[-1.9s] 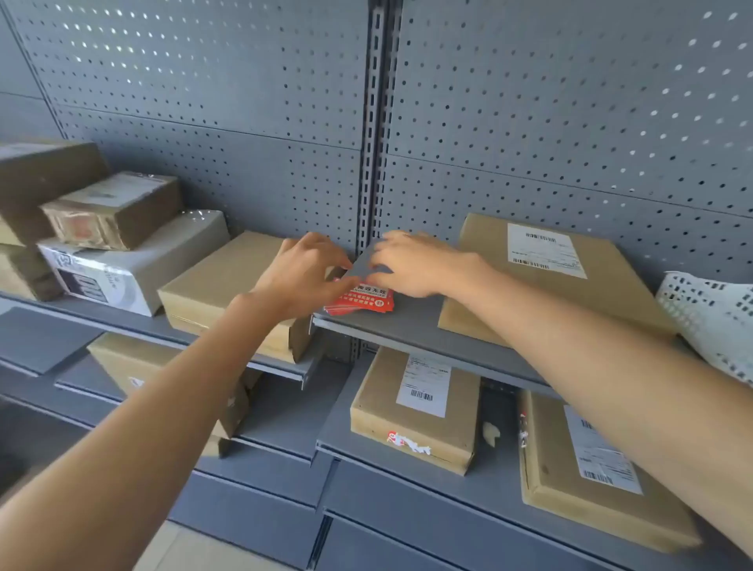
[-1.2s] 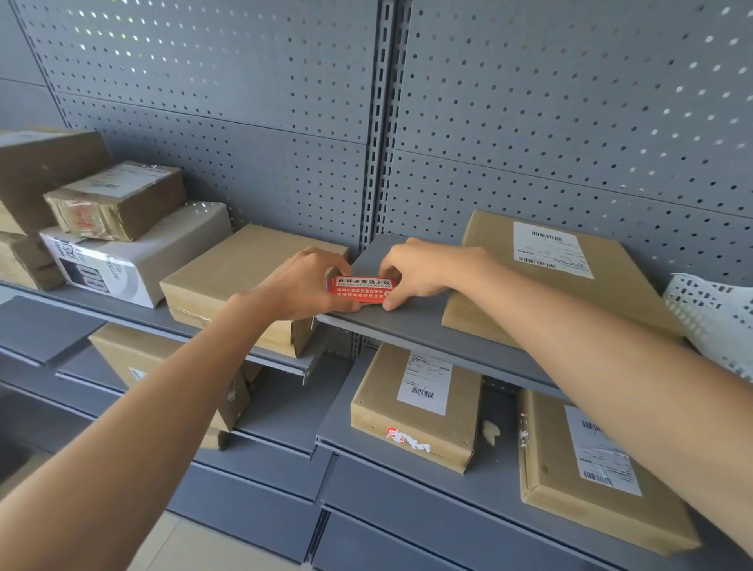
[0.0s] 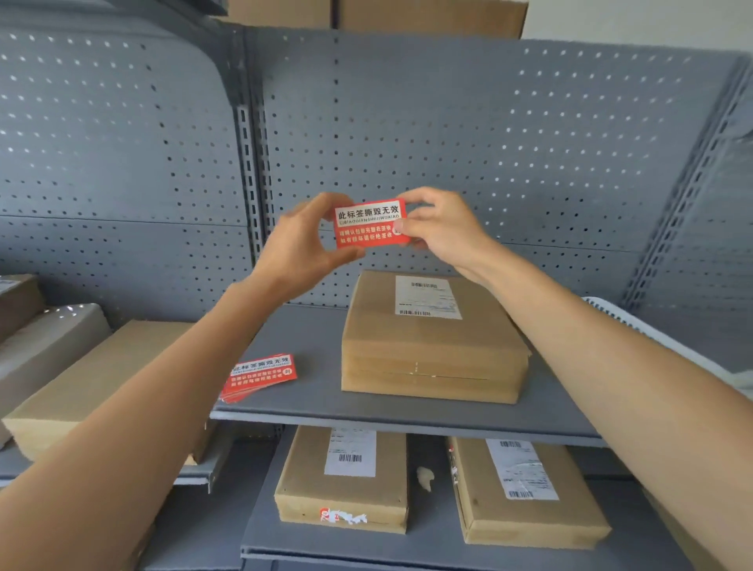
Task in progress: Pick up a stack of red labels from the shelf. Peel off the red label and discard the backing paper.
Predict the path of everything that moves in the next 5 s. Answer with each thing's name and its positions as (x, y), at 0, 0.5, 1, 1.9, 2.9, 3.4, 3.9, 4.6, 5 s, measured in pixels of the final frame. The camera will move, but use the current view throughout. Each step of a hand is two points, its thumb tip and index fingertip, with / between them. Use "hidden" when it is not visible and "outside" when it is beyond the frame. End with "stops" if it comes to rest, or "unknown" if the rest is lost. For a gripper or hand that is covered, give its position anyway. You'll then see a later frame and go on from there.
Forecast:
red and white label: (371, 224) (455, 198) (463, 199) (388, 228) (267, 262) (325, 240) (406, 220) (427, 220) (443, 233)
small stack of red labels: (371, 225) (461, 197) (470, 196) (356, 219) (254, 361) (259, 356) stops
left hand: (364, 254)/(348, 206) (430, 197)/(430, 212) (436, 196)/(438, 212) (356, 216)/(352, 231) (240, 352)/(225, 342) (291, 221)/(297, 233) (378, 214)/(378, 224) (449, 235)/(447, 224) (448, 225)/(457, 226)
right hand: (397, 226)/(396, 207) (499, 207)/(492, 205) (506, 225)/(494, 228) (417, 234)/(417, 236) (296, 257)/(297, 262) (354, 242)/(354, 248) (446, 244)/(439, 249) (458, 226)/(446, 236) (458, 224)/(448, 235)

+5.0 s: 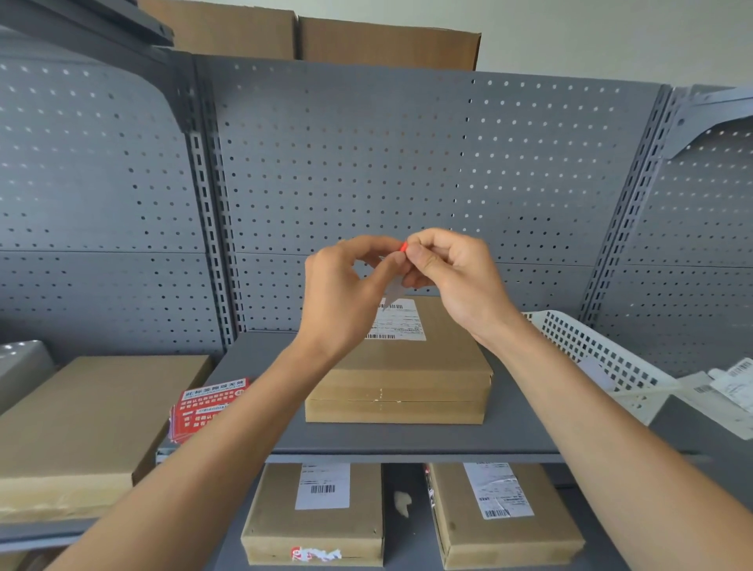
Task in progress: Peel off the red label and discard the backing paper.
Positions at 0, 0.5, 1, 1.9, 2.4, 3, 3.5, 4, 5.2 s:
red and white label: (395, 259) (398, 270) (395, 272) (396, 272) (400, 280) (394, 252) (368, 237) (358, 230) (481, 264)
white backing paper: hidden hidden hidden hidden (409, 301) (414, 253) (425, 243) (463, 248) (600, 357)
left hand: (399, 252)/(408, 252) (398, 253)/(409, 256) (394, 252)/(409, 253) (397, 253)/(411, 259) (394, 261)/(409, 275) (367, 252)/(378, 271) (330, 241)/(343, 249) (322, 236)/(334, 240) (453, 257)/(468, 267)
right hand: (411, 250)/(401, 261) (414, 256)/(403, 265) (413, 258)/(401, 267) (414, 258)/(406, 267) (412, 269)/(408, 276) (438, 267)/(431, 272) (464, 266)/(455, 269) (502, 263)/(491, 264) (598, 328)/(601, 335)

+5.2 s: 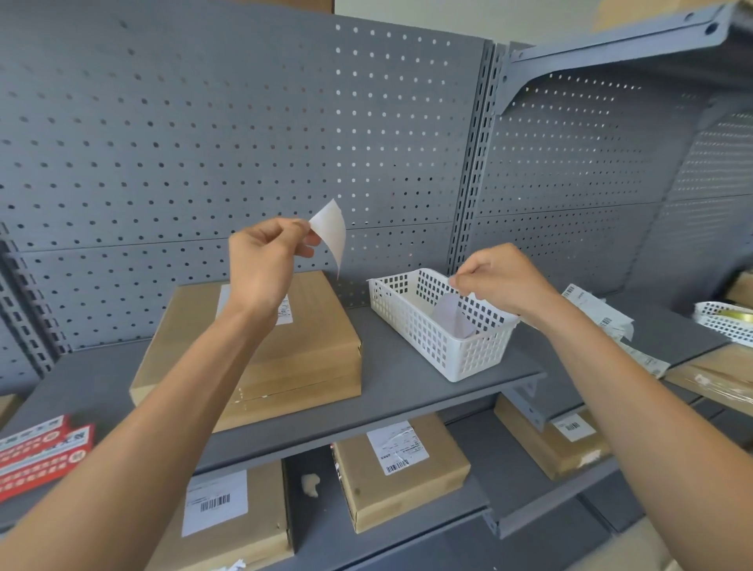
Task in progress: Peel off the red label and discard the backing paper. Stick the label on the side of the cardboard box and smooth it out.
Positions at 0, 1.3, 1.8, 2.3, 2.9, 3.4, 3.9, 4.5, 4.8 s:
red and white label: (331, 232) (250, 239) (232, 284) (245, 378) (256, 411) (253, 403) stops
white backing paper: (448, 310) hidden (436, 335) stops
left hand: (300, 227)/(317, 237) (202, 238)/(199, 245) (179, 285)/(189, 298) (194, 379)/(199, 389) (207, 410)/(213, 419) (206, 405)/(212, 417) (210, 400)/(216, 414) (213, 401)/(211, 423) (213, 401)/(208, 424)
right hand: (451, 281)/(454, 287) (294, 236)/(287, 242) (282, 278)/(274, 284) (290, 375)/(286, 381) (295, 407)/(294, 414) (291, 395)/(291, 403) (291, 392)/(292, 403) (290, 391)/(298, 406) (294, 388)/(307, 401)

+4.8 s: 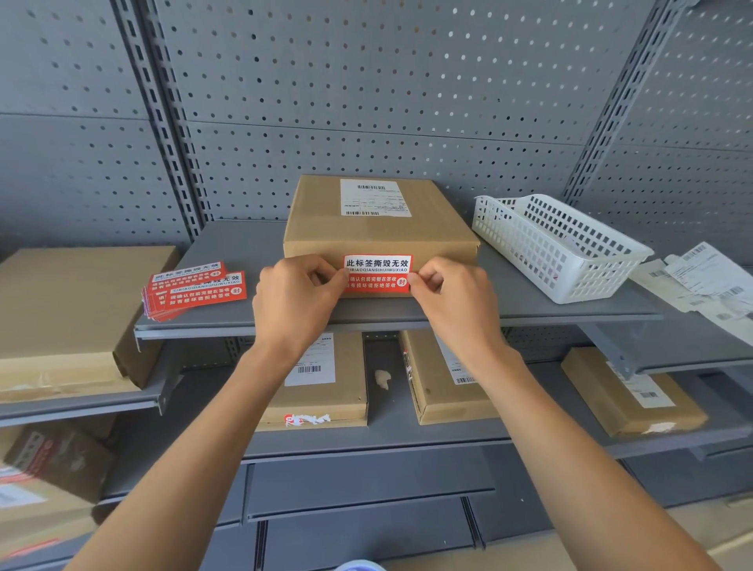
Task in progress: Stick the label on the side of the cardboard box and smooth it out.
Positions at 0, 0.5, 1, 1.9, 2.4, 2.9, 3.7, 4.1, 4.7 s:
red and white label: (376, 274) (376, 274) (380, 217) (384, 206) (383, 190) (385, 180) (389, 175) (383, 178) (387, 190)
cardboard box with shipping label: (379, 232) (376, 232) (380, 212) (384, 205) (385, 190) (387, 182) (390, 179) (387, 180) (389, 190)
left hand: (345, 267)/(342, 284) (352, 258)/(326, 229) (363, 173)/(337, 168) (333, 162)/(332, 153) (362, 162)/(333, 129) (356, 155)/(341, 117) (350, 172)/(344, 123) (366, 189)/(344, 127) (364, 155)/(329, 131)
right hand: (411, 273)/(420, 288) (401, 252)/(426, 228) (396, 184)/(424, 177) (445, 169)/(436, 155) (399, 169)/(438, 136) (411, 161)/(446, 121) (430, 175)/(451, 117) (405, 193)/(442, 119) (401, 165)/(442, 136)

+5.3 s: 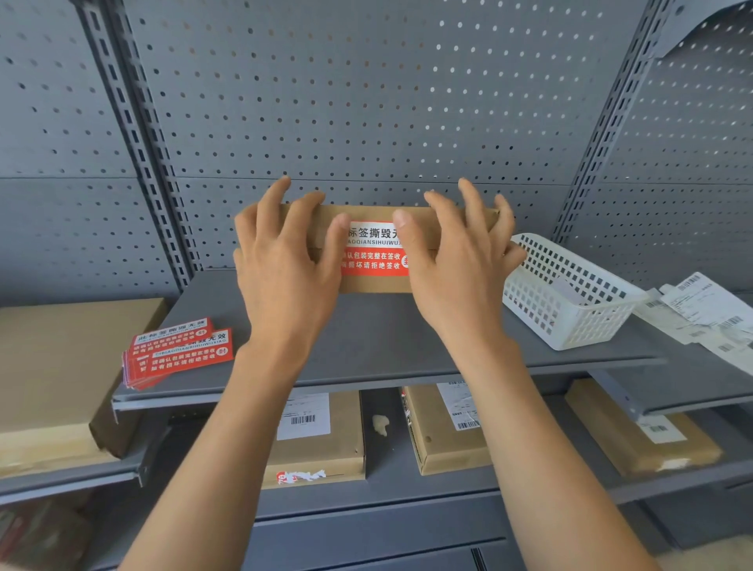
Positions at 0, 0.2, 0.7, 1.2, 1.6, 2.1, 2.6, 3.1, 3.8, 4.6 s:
red and white label: (375, 248) (377, 251) (377, 254) (373, 244) (370, 234) (374, 229) (376, 209) (377, 210) (374, 226) (367, 254)
cardboard box with shipping label: (378, 248) (378, 250) (379, 252) (375, 244) (374, 238) (375, 236) (376, 228) (378, 227) (375, 234) (369, 253)
left hand: (336, 213)/(317, 199) (361, 211)/(324, 211) (321, 212)/(323, 211) (353, 211)/(315, 185) (313, 199)/(307, 179) (346, 210)/(314, 174) (341, 199)/(319, 172) (344, 214)/(317, 175) (327, 223)/(318, 193) (328, 214)/(313, 202)
right hand: (407, 212)/(429, 197) (385, 209)/(430, 199) (433, 213)/(428, 204) (380, 217)/(430, 188) (429, 199)/(435, 181) (387, 212)/(425, 179) (401, 200)/(423, 167) (411, 210)/(423, 172) (424, 222)/(425, 188) (409, 214)/(411, 210)

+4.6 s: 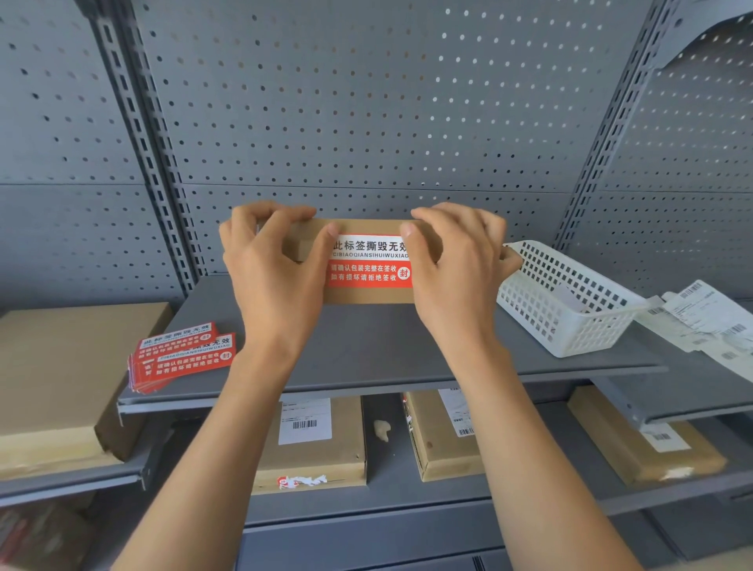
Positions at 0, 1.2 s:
red and white label: (369, 261) (365, 343)
cardboard box with shipping label: (372, 260) (365, 296)
left hand: (332, 222)/(317, 210) (312, 321)/(310, 309)
right hand: (411, 222)/(413, 218) (423, 321)/(409, 303)

